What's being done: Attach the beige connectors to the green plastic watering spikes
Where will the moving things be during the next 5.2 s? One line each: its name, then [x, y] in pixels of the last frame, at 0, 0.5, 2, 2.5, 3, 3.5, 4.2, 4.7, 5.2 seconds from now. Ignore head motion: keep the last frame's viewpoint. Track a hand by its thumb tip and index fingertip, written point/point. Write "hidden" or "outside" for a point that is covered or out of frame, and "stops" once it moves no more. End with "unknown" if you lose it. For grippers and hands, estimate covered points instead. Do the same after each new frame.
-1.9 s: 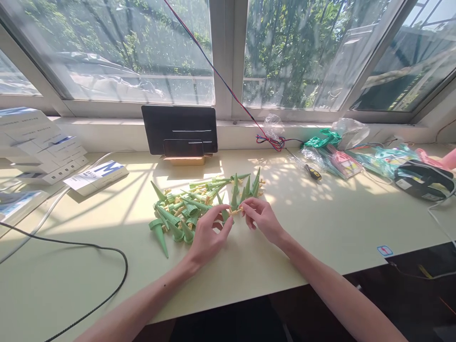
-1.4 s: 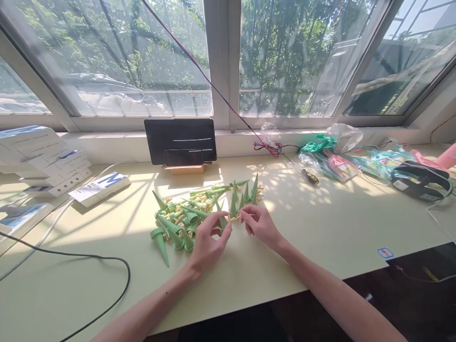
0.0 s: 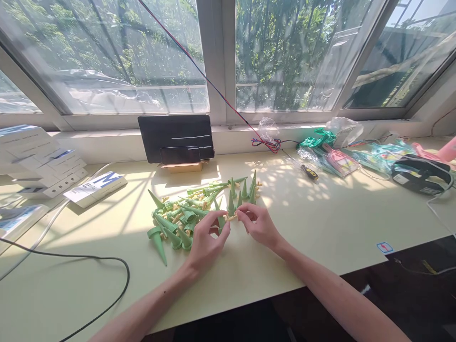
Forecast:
left hand: [229, 222]/[230, 216] [229, 222]/[229, 213] [229, 223]/[220, 204] [229, 223]/[220, 204] [229, 223]/[220, 204] [230, 224]/[222, 205] stops
right hand: [237, 212]/[237, 218] [235, 216]/[234, 218] [234, 216]/[237, 224] [234, 216]/[239, 228] [233, 222]/[232, 218] [233, 219]/[234, 226] [234, 219]/[233, 219] [234, 216]/[239, 228] [235, 215]/[241, 232]

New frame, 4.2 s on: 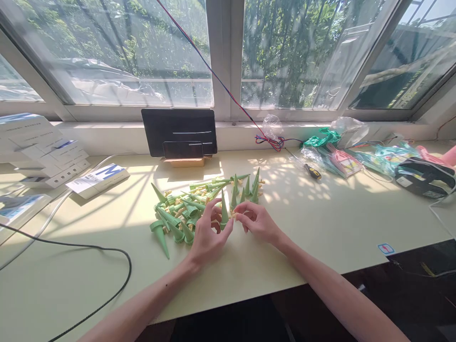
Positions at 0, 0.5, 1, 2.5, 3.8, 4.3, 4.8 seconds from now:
right hand: [236, 215]/[235, 215] [236, 212]/[241, 225] [237, 211]/[243, 229] [235, 214]/[237, 223] [238, 209]/[243, 225] [235, 215]/[239, 221] [236, 213]/[245, 227]

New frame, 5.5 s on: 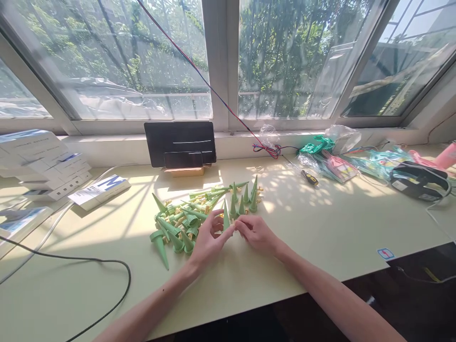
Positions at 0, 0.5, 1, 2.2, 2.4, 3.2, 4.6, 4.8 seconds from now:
green plastic watering spike: [227, 219] [227, 225] [227, 225] [230, 228] [231, 229] [229, 226] [238, 238] [239, 238]
left hand: [236, 224]/[228, 213] [236, 228]/[234, 231] [237, 228]/[239, 230] [238, 233]/[239, 230] [238, 234]/[240, 234] [239, 229]/[239, 230] [237, 239]/[246, 236] [236, 239]/[246, 237]
right hand: [236, 222]/[242, 235] [237, 222]/[244, 235] [237, 223]/[248, 235] [239, 217]/[249, 236] [238, 217]/[249, 237] [240, 217]/[248, 233] [238, 220]/[251, 239] [238, 220]/[251, 240]

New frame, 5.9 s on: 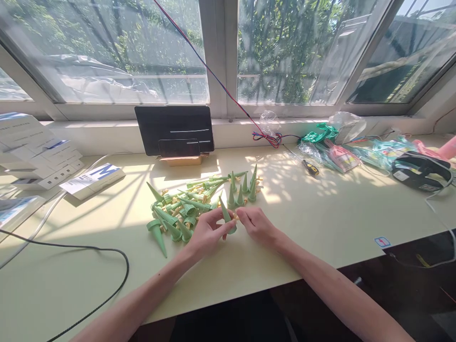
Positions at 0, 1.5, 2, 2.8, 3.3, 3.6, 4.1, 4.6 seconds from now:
green plastic watering spike: [227, 217] [231, 225] [232, 225] [234, 226] [234, 226] [234, 226] [228, 219] [221, 208]
left hand: [238, 221]/[237, 221] [234, 226]/[240, 223] [235, 227]/[242, 224] [234, 227]/[242, 225] [234, 226]/[241, 225] [234, 226]/[241, 224] [233, 222]/[236, 218] [232, 212]/[231, 208]
right hand: [238, 211]/[246, 224] [235, 210]/[250, 230] [235, 210]/[250, 229] [234, 210]/[249, 229] [234, 210]/[249, 229] [235, 210]/[249, 229] [236, 203]/[249, 222] [237, 206]/[235, 209]

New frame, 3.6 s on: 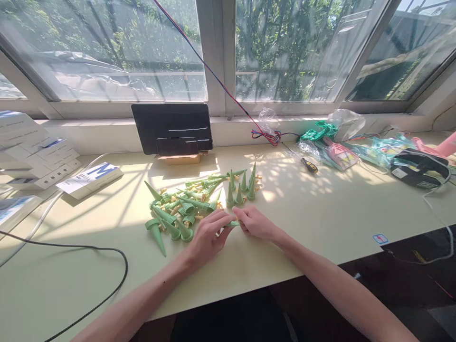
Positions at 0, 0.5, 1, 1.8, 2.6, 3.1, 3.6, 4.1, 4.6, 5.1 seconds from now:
green plastic watering spike: [232, 224] [226, 218] [219, 207] [221, 211] [221, 210] [226, 211] [226, 215] [227, 227] stops
small beige connector: hidden [235, 214] [231, 208] [231, 212] [231, 210] [236, 212] [234, 222] [234, 226] stops
left hand: [233, 225]/[240, 223] [232, 220]/[235, 217] [230, 211]/[229, 206] [233, 215]/[231, 214] [231, 211]/[232, 211] [235, 215]/[235, 209] [232, 218]/[223, 203] [230, 218]/[226, 213] [230, 216]/[230, 212] [230, 214]/[230, 220]
right hand: [233, 209]/[248, 227] [235, 202]/[248, 221] [236, 204]/[233, 207] [234, 211]/[237, 218] [234, 208]/[235, 214] [244, 194]/[247, 206] [244, 195]/[252, 214] [243, 197]/[253, 215] [242, 197]/[251, 215] [246, 195]/[255, 214]

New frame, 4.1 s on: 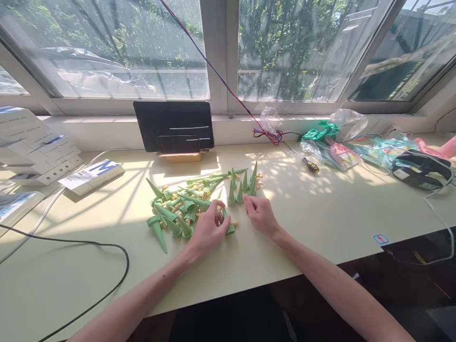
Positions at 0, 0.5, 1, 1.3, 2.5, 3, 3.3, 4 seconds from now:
left hand: [231, 217]/[227, 211] [230, 215]/[231, 211] [231, 212]/[230, 218] stops
right hand: [244, 196]/[254, 214] [243, 196]/[252, 214] [248, 194]/[255, 213] [245, 196]/[254, 208] [239, 196]/[240, 191] [242, 194]/[240, 193] [243, 193]/[242, 191] [245, 191]/[245, 186]

